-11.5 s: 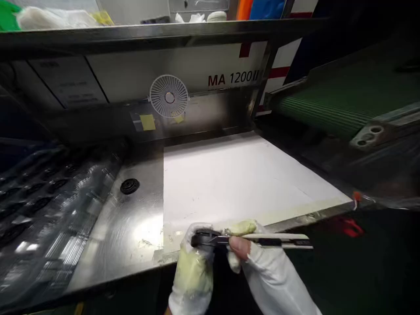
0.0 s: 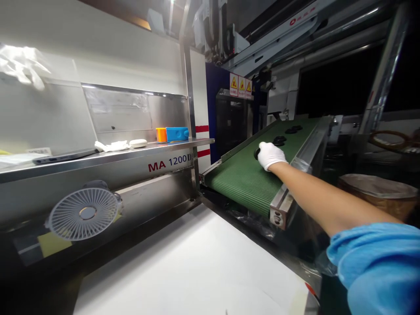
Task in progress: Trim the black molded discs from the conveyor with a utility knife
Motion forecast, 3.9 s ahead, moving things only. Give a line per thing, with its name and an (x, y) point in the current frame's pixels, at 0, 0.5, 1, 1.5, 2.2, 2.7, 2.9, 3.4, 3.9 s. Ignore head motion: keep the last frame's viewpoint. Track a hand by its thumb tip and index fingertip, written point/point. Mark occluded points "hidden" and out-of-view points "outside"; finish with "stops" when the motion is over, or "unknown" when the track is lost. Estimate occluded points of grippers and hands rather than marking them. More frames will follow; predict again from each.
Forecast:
black molded disc: (259, 155) (223, 226) outside outside outside outside outside outside outside
right hand: (256, 151)/(257, 150) outside outside outside outside outside outside outside outside

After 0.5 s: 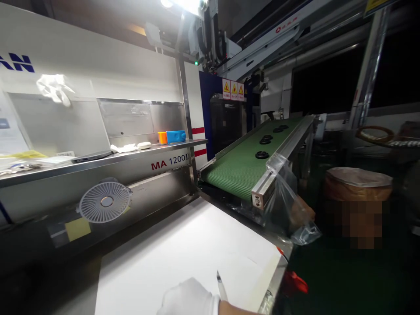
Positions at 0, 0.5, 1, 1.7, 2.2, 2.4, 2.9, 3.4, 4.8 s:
utility knife: (222, 289) (206, 299) outside outside outside outside outside outside outside
black molded disc: (214, 206) outside outside outside outside outside outside outside outside
right hand: outside (218, 307)/(212, 302) outside outside outside outside outside outside outside

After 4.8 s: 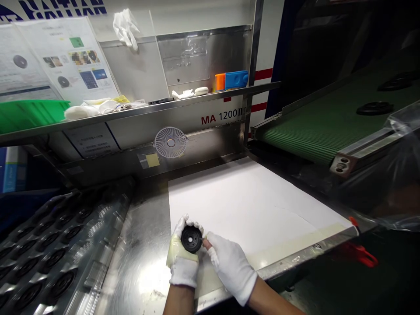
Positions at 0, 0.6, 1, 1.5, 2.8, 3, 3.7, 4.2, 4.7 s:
utility knife: (205, 242) (204, 245) (201, 252) (204, 248) (203, 251) (202, 253) (203, 248) stops

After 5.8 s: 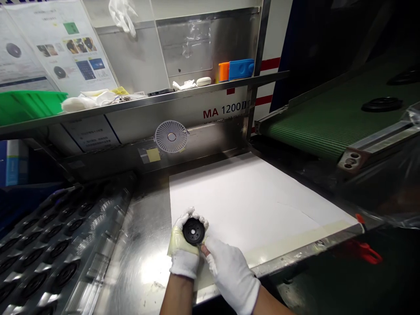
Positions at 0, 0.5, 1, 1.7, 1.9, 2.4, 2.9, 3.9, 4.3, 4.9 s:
utility knife: (203, 249) (231, 239) (228, 244) (225, 250) (227, 244) (224, 253) (237, 235) (256, 210) (256, 211) (233, 231)
black molded disc: (194, 231) (194, 228) (210, 228) (206, 231) (209, 232) (201, 227) (202, 229) (208, 230) (208, 241) (215, 262)
left hand: (190, 214)/(190, 211) (191, 213)/(191, 209) (200, 209)/(202, 207) (197, 218)/(195, 207) (199, 218)/(201, 205) (190, 211)/(192, 204) (188, 212)/(194, 205) (197, 218)/(200, 209) (198, 225)/(213, 220) (208, 231)/(230, 252)
right hand: (208, 244)/(207, 253) (231, 232)/(222, 250) unknown

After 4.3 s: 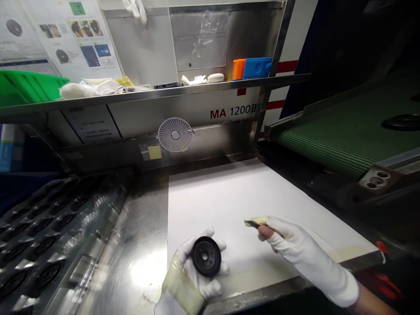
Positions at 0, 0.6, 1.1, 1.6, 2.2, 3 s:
utility knife: (264, 227) (237, 250) (238, 252) (260, 212) (258, 215) (258, 216)
black molded disc: (206, 256) (213, 284) (216, 285) (213, 276) (210, 272) (207, 267)
left hand: (196, 236)/(214, 232) (207, 245)/(231, 274) (207, 246)/(231, 274) (204, 240)/(227, 261) (201, 237)/(222, 255) (200, 237)/(219, 249)
right hand: (258, 227)/(254, 234) (233, 252)/(225, 254) (240, 257)/(233, 259) (252, 210)/(244, 212) (257, 218)/(257, 220) (257, 219)/(256, 222)

